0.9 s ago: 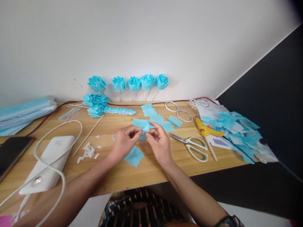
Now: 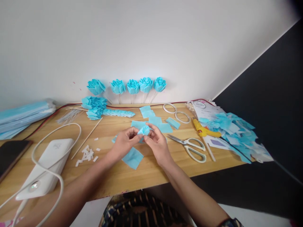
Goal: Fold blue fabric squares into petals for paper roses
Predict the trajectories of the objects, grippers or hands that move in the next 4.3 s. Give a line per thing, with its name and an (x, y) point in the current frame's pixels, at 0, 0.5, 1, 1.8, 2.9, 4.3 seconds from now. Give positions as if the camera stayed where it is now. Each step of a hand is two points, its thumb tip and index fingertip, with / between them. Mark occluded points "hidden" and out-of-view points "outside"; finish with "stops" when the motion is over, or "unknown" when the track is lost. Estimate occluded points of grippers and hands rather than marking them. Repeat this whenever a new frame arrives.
folded blue fabric petal: (144, 131) (143, 132) (143, 132) (142, 130) (139, 126) (143, 124)
left hand: (143, 135)/(140, 138) (141, 133)/(139, 136) (142, 134)/(139, 137) (141, 132)/(139, 137) (137, 128)/(136, 132) (134, 126)/(133, 129)
right hand: (143, 136)/(146, 124) (142, 139)/(143, 126) (145, 131)/(141, 122) (146, 125)/(142, 118) (142, 132)/(142, 137) (144, 129)/(148, 132)

